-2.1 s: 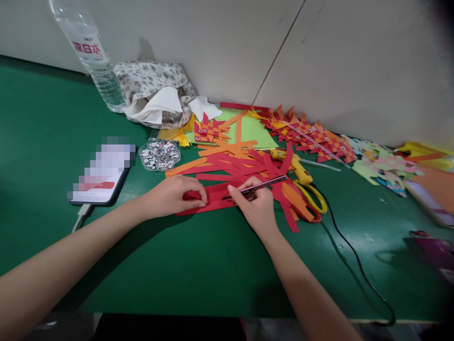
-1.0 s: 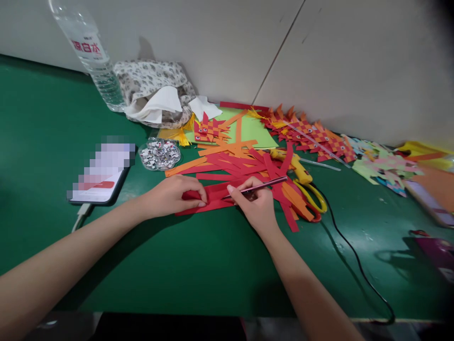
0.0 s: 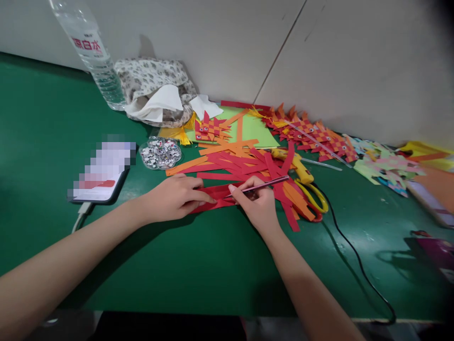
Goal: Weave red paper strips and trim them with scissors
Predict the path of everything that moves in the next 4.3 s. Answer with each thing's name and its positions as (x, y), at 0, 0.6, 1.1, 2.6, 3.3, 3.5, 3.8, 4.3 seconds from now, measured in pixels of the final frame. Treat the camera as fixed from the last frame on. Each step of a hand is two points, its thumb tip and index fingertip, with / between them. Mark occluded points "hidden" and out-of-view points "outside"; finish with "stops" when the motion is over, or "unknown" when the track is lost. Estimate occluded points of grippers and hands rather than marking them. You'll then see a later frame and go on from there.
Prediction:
left hand: (199, 200)/(212, 203) (203, 200)/(212, 206) (202, 203)/(211, 209) (200, 202)/(213, 205) (200, 204)/(212, 208) (202, 201)/(215, 197) (208, 200)/(210, 184) (210, 200)/(200, 200)

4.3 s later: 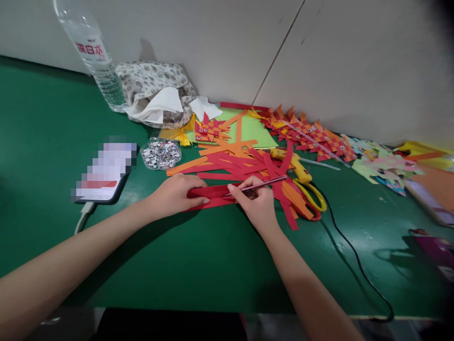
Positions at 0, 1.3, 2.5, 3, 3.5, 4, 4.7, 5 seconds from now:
red striped pencil: (255, 187) (262, 185) (260, 185) (259, 185) (260, 186) (267, 185) (248, 190) (251, 191)
right hand: (229, 187)/(240, 195) (235, 185)/(245, 193) (233, 186)/(245, 193) (233, 186)/(244, 194) (233, 186)/(245, 195) (240, 184)/(252, 192) (223, 191)/(235, 198) (226, 191)/(238, 200)

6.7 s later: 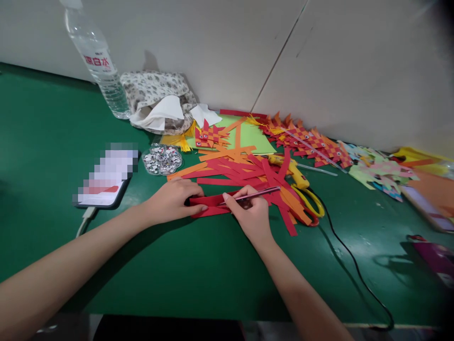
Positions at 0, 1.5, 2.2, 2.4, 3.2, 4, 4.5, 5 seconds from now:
red striped pencil: (250, 196) (245, 196) (260, 195) (247, 198) (242, 198) (248, 197) (257, 195) (241, 201)
left hand: (206, 207)/(198, 204) (196, 207)/(196, 207) (197, 208)/(195, 207) (196, 207)/(195, 207) (203, 196)/(195, 205) (203, 208)/(197, 205) (202, 208)/(196, 206) (197, 207)/(196, 206)
right hand: (225, 195)/(236, 204) (221, 197)/(231, 204) (234, 193)/(244, 203) (222, 197)/(232, 205) (218, 199)/(228, 205) (223, 196)/(233, 204) (232, 193)/(242, 203) (217, 201)/(225, 206)

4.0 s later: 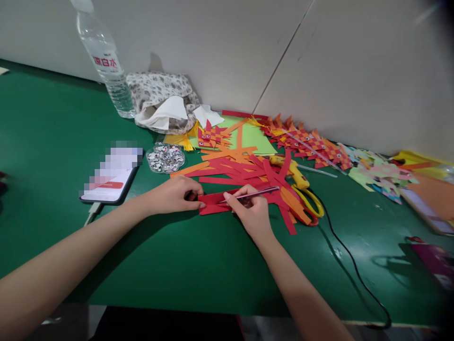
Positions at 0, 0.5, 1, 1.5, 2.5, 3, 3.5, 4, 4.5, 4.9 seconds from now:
right hand: (225, 194)/(235, 202) (235, 191)/(243, 201) (220, 198)/(227, 204) (220, 198)/(226, 202) (235, 191)/(243, 200) (223, 194)/(231, 202) (219, 197)/(228, 203) (222, 197)/(230, 204) (223, 196)/(232, 203) (229, 193)/(237, 202)

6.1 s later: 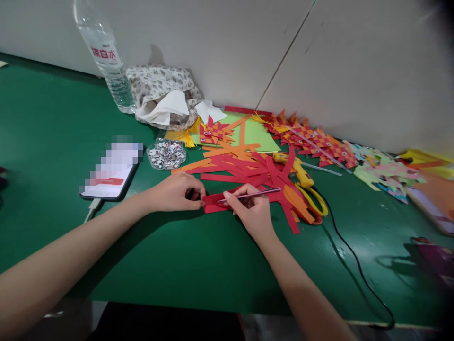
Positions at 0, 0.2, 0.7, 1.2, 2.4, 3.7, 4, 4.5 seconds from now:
right hand: (225, 194)/(233, 201) (223, 196)/(232, 202) (230, 191)/(239, 200) (225, 195)/(234, 202) (229, 192)/(238, 201) (218, 198)/(226, 204) (226, 192)/(235, 201) (216, 200)/(225, 204)

